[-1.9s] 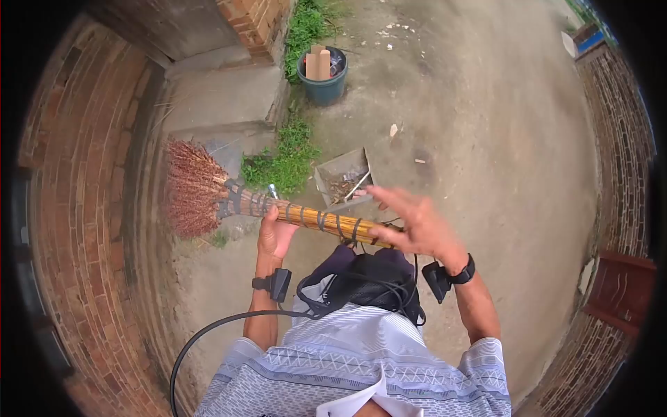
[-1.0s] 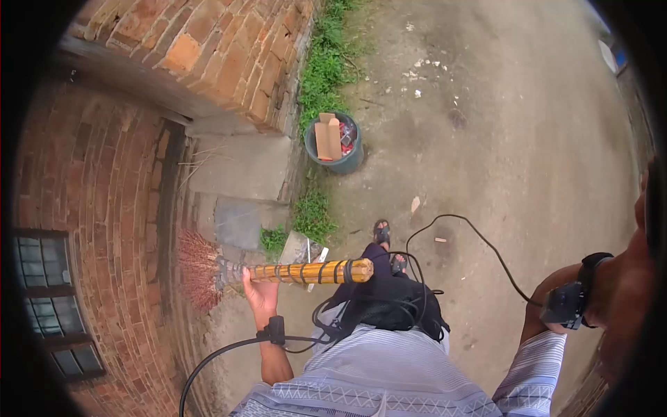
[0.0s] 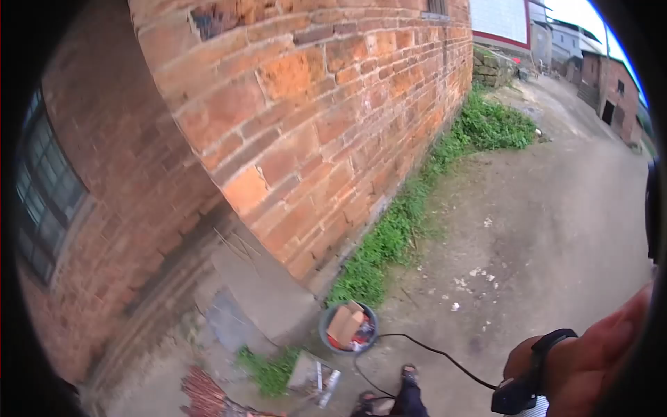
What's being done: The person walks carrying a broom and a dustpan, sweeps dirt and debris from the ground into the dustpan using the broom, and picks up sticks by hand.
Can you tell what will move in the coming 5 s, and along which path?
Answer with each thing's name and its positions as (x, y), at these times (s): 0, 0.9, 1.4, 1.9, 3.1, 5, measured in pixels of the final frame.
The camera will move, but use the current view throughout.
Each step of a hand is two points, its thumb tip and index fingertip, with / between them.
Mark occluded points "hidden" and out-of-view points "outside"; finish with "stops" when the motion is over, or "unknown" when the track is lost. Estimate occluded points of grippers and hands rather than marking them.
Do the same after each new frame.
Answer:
straw broom with reddish bristles: (214, 399) outside (260, 409) (423, 303) (487, 318) (355, 320)
long-handled metal dustpan: (314, 379) outside outside (316, 393) (343, 299) hidden
left hand: outside/(256, 414) outside outside/(290, 414) (301, 406)/(293, 398) (427, 320)/(418, 317) outside

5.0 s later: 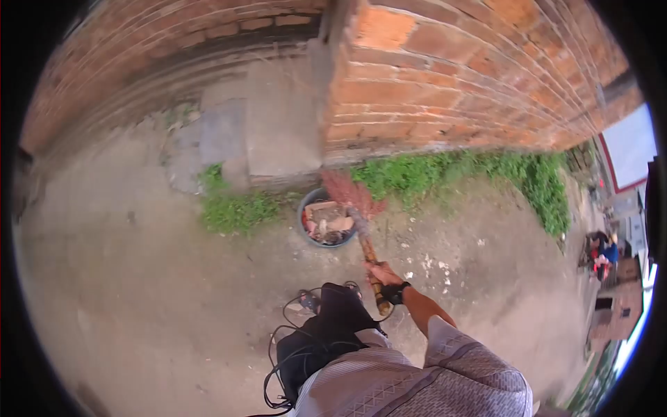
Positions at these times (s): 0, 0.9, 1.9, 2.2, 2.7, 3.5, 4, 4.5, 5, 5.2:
straw broom with reddish bristles: (363, 231) (168, 219) (101, 221) (68, 206) (60, 187) (45, 181) (36, 185) (27, 211) hidden hidden
long-handled metal dustpan: hidden (174, 337) (96, 315) (73, 288) (58, 255) (36, 232) (33, 232) (28, 240) hidden hidden
left hand: outside (182, 406)/(186, 402) (96, 352)/(100, 353) (71, 325)/(72, 322) (54, 279)/(54, 277) (31, 250)/(32, 248) (30, 244)/(31, 242) unknown
right hand: (362, 262)/(365, 268) (198, 225)/(202, 213) (103, 224)/(106, 227) (72, 204)/(74, 203) (61, 186)/(63, 186) (44, 179)/(45, 178) (36, 178)/(36, 177) (31, 193)/(32, 190) unknown

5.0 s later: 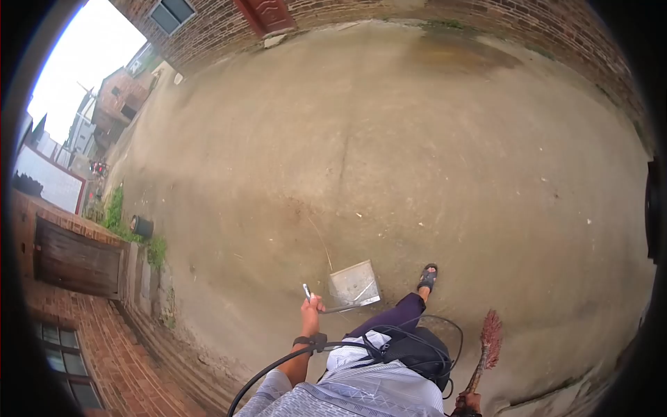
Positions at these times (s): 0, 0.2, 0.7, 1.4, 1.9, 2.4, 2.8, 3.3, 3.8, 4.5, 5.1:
straw broom with reddish bristles: (485, 354) (517, 328) (503, 212) (536, 113) (563, 104) (580, 99) (594, 83) (605, 103) (631, 116) hidden hidden
long-handled metal dustpan: (354, 286) (361, 283) (390, 222) (455, 84) (495, 43) (536, 35) (556, 48) (587, 59) (612, 77) hidden hidden
left hand: (311, 290)/(318, 294) (332, 274)/(341, 278) (348, 229)/(357, 234) (438, 82)/(443, 88) (481, 34)/(484, 41) (527, 24)/(528, 28) (542, 29)/(542, 32) (583, 49)/(582, 52) (612, 70)/(611, 73) unknown
right hand: (462, 389)/(456, 393) (493, 360)/(489, 367) (530, 239)/(530, 250) (550, 134)/(552, 139) (568, 107)/(570, 111) (590, 107)/(591, 110) (598, 85)/(600, 90) (597, 90)/(597, 89) (627, 107)/(627, 110) unknown

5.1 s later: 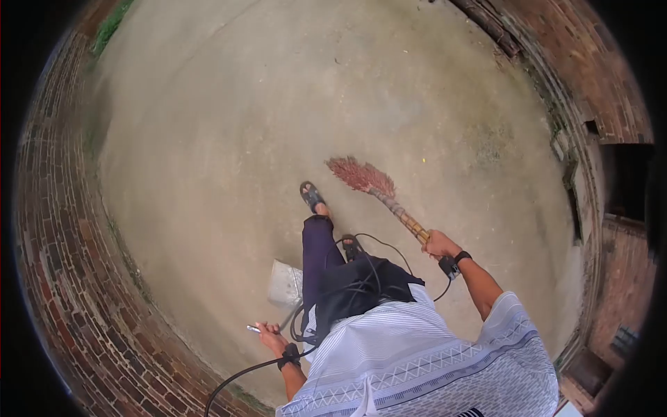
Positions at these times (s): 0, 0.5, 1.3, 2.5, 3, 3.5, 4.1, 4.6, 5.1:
straw broom with reddish bristles: (388, 200) (364, 128) outside outside outside outside outside outside hidden
long-handled metal dustpan: (287, 286) (243, 164) (211, 37) outside outside outside outside outside hidden
left hand: (252, 319)/(263, 321) (189, 200)/(199, 205) (173, 53)/(179, 57) outside outside unknown
right hand: (423, 248)/(426, 243) (383, 167)/(388, 172) (320, 3)/(325, 4) outside outside unknown

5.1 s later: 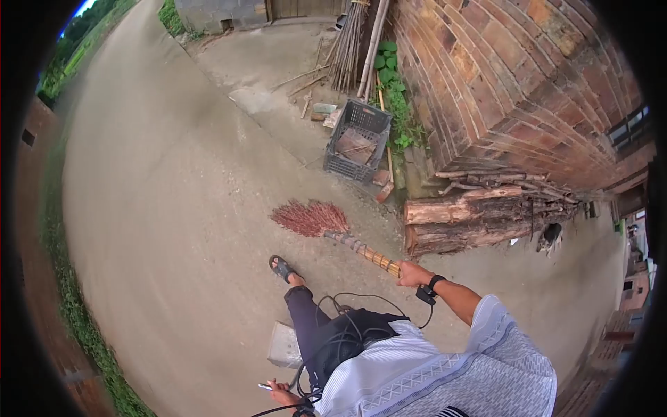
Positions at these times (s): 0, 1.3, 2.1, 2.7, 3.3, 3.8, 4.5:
straw broom with reddish bristles: (342, 238) (258, 63) (274, 42) (277, 36) (301, 10) (292, 24) (299, 19)
long-handled metal dustpan: (285, 346) (186, 103) (218, 40) (226, 29) (240, 16) (255, 8) (269, 5)
thin pale stick: (300, 76) (300, 76) (300, 76) (313, 78) (320, 85) stops
flat brown wooden slat: (307, 84) (307, 84) (307, 84) (321, 88) (329, 97) stops
left hand: (266, 377)/(275, 377) (159, 107)/(162, 112) (185, 37)/(186, 41) (203, 24)/(203, 29) (215, 7)/(214, 11) outside/(233, 2) outside
right hand: (399, 281)/(401, 272) (257, 74)/(260, 76) (267, 47)/(267, 52) (258, 40)/(256, 42) (288, 14)/(290, 18) (274, 22)/(274, 26) (285, 19)/(285, 24)

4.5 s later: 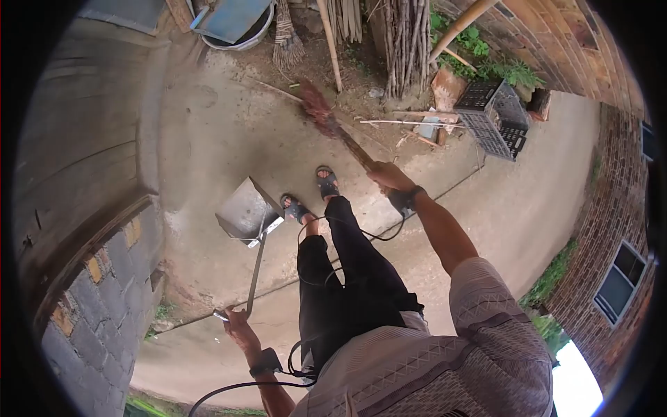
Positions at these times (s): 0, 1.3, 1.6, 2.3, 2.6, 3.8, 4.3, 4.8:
straw broom with reddish bristles: (341, 133) (373, 122) (408, 152) (382, 125) (385, 135) (222, 122) (220, 114) (290, 155)
long-handled metal dustpan: (250, 213) (272, 196) (280, 196) (278, 177) (267, 185) (191, 191) (191, 196) (199, 191)
long brown stick: (292, 96) (386, 110) (378, 109) (413, 122) (398, 135) stops
left hand: (229, 307)/(231, 304) (230, 290)/(234, 286) (231, 273)/(233, 271) (225, 282)/(228, 278) (212, 273)/(216, 269) (195, 247)/(201, 249) (199, 246)/(205, 249) (204, 245)/(209, 247)
right hand: (368, 172)/(375, 174) (399, 176)/(403, 164) (427, 217)/(434, 197) (406, 177)/(410, 160) (423, 206)/(430, 180) (240, 153)/(248, 140) (234, 148)/(241, 140) (302, 217)/(312, 214)

